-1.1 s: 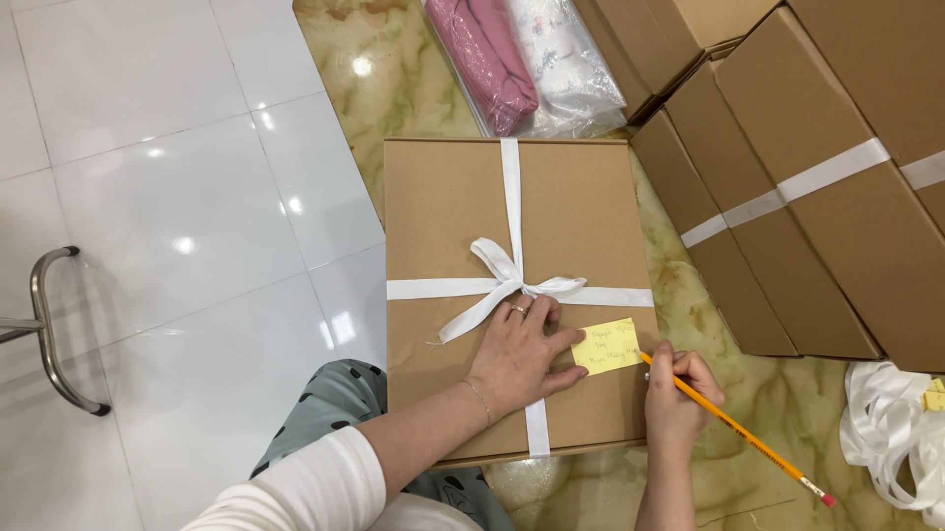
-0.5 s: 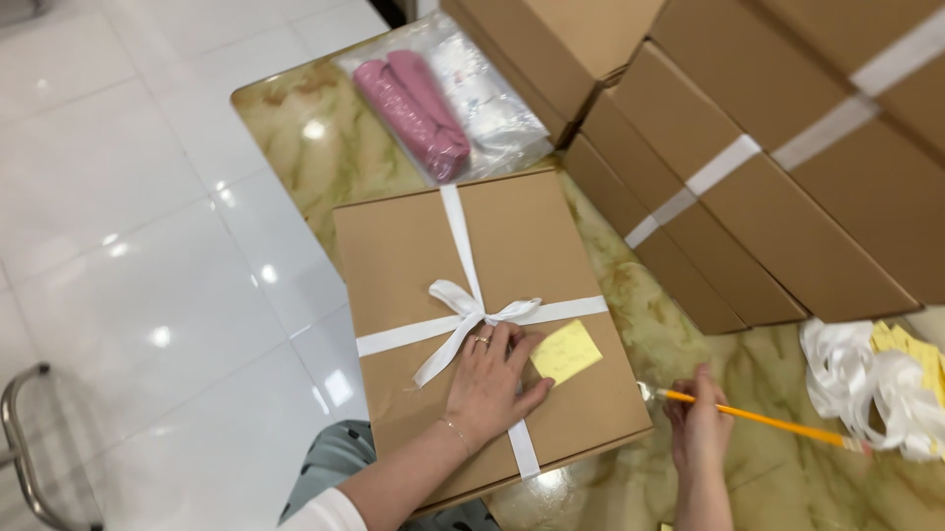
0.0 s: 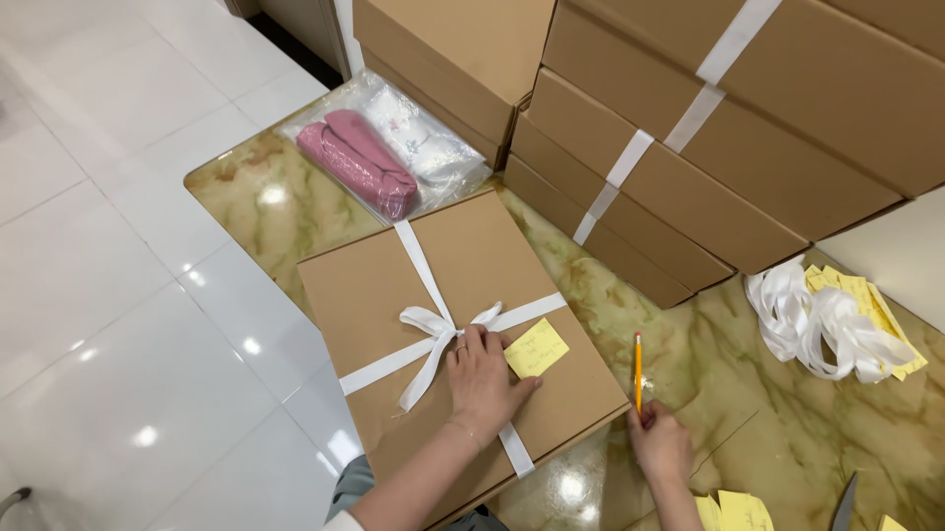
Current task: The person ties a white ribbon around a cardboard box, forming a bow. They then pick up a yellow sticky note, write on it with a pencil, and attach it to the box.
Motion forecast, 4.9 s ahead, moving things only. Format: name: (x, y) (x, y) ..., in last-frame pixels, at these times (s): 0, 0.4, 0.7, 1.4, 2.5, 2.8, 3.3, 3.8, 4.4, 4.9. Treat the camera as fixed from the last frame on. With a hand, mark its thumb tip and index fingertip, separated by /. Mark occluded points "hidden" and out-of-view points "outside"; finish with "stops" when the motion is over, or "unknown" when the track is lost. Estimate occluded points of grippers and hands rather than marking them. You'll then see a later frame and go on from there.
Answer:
yellow sticky note: (536, 350) (565, 375) (533, 347) (460, 432) (438, 366) (427, 357) (428, 364) (435, 365) (437, 371) (430, 376)
left hand: (539, 383)/(506, 347) (533, 370)/(528, 368) (515, 338)/(512, 320) (443, 425)/(441, 453) (416, 368)/(433, 373) (406, 366)/(421, 371) (412, 367)/(420, 376) (430, 370)/(434, 387) (400, 399)/(403, 379) (417, 408)/(418, 380)
right hand: (631, 410)/(640, 428) (634, 344)/(632, 336) (551, 345)/(545, 333) (468, 355)/(457, 345) (448, 333)/(453, 338) (449, 339)/(455, 344) (452, 339)/(462, 346) (479, 340)/(476, 329) (494, 416)/(491, 393) (435, 414)/(449, 379)

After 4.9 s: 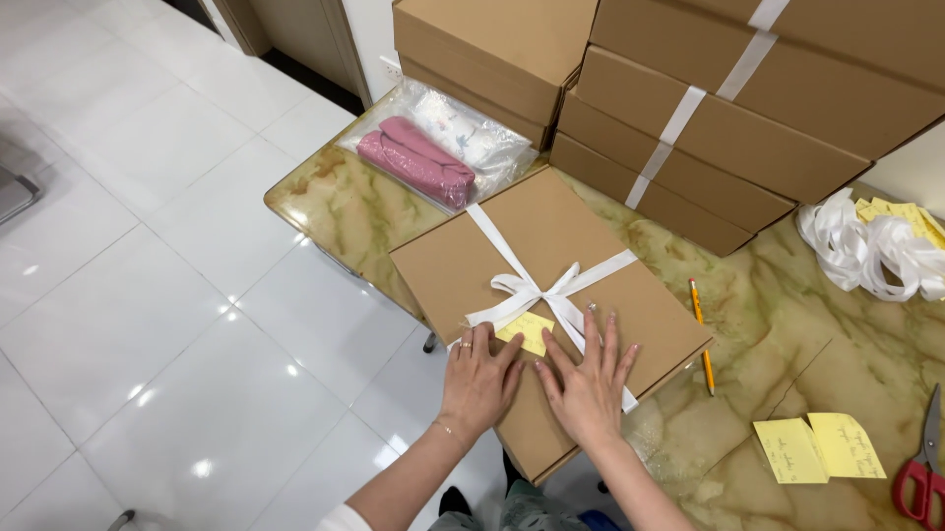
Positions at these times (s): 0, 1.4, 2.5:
yellow sticky note: (527, 332) (531, 332) (552, 335)
left hand: (521, 361)/(517, 337) (478, 373)/(495, 343) (397, 283)/(398, 283)
right hand: (538, 364)/(543, 334) (600, 392)/(596, 364) (641, 400)/(624, 420)

